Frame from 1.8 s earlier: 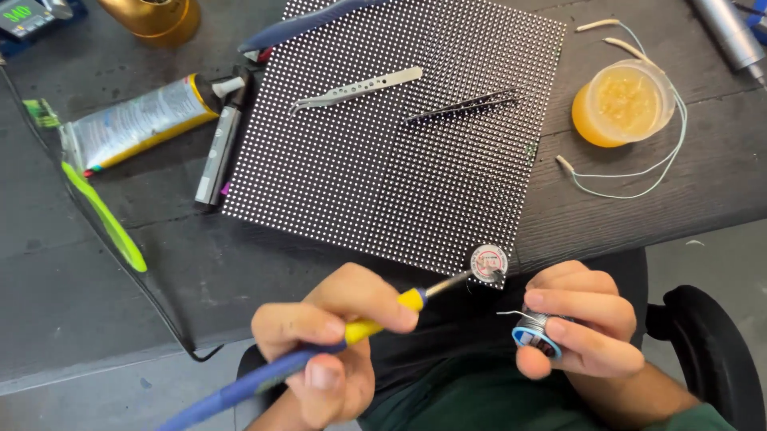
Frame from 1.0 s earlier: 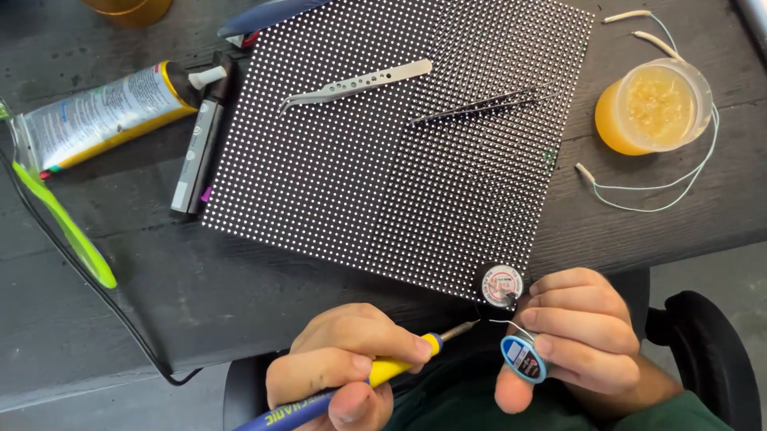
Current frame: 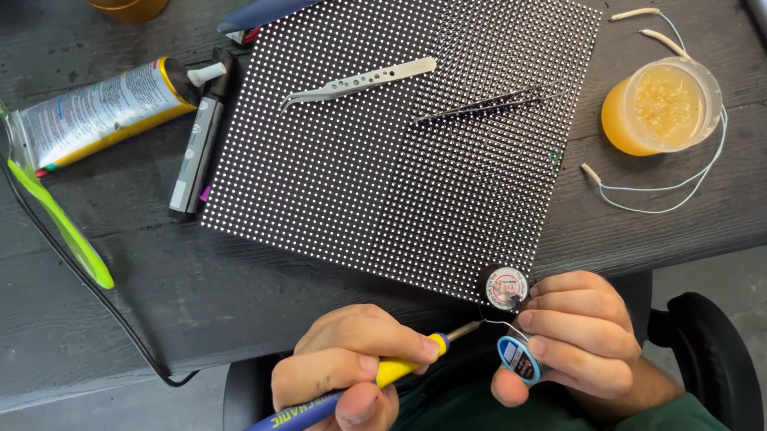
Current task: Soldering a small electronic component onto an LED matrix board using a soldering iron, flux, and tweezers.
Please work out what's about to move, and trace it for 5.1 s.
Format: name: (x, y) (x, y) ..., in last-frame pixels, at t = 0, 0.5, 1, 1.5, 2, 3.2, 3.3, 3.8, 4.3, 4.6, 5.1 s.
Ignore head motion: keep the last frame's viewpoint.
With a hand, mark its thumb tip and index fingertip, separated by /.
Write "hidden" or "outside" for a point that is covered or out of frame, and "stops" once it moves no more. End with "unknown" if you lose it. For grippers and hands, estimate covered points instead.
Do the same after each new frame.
blue and yellow soldering iron: (364, 382) (366, 381) (365, 382) (367, 383) (371, 384) (369, 395) (373, 397) (354, 416) (342, 422) (337, 422) (355, 399)
small blue spool of solder wire: (524, 353) (523, 351) (529, 354) (526, 353) (526, 352) (608, 351) (661, 341) outside outside stops
black tweezers: (481, 108) (481, 108) (481, 108) (481, 108) (481, 108) (481, 108) (481, 108) (481, 108) (481, 108) (463, 137) outside
left hand: (349, 397)/(359, 368) (350, 397)/(360, 368) (351, 398)/(361, 366) (353, 408)/(362, 367) (357, 407)/(365, 370) (359, 411)/(368, 379) (364, 405)/(370, 381) (353, 416)/(358, 392) (351, 415)/(365, 398) (346, 411)/(355, 396) (359, 399)/(383, 386)
right hand: (508, 401)/(549, 346) (505, 389)/(547, 346) (518, 398)/(558, 351) (510, 393)/(553, 348) (509, 395)/(549, 347) (677, 421)/(610, 335) (757, 429)/(651, 322) outside (612, 148)/(609, 120) (484, 134)/(474, 115) outside

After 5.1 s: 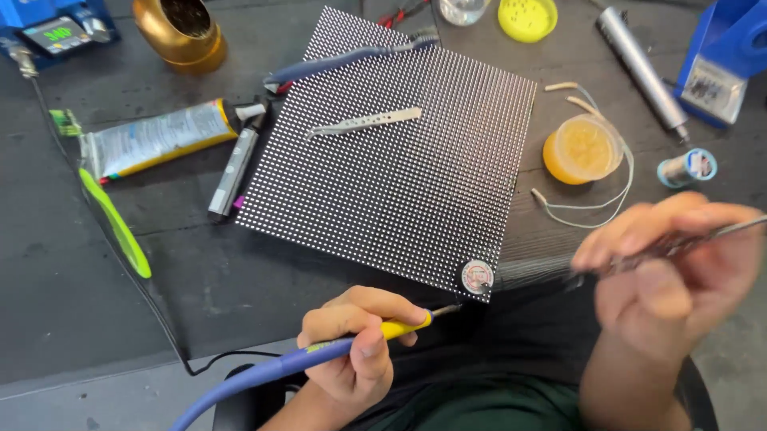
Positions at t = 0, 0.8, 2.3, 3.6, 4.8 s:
blue and yellow soldering iron: (366, 338) (397, 314) stops
black tweezers: (671, 247) (555, 327) stops
left hand: (371, 329)/(385, 335) (388, 317)/(383, 310) (393, 320)/(384, 314) stops
right hand: (643, 256)/(665, 230) (535, 326)/(529, 311) (538, 321)/(526, 315) stops

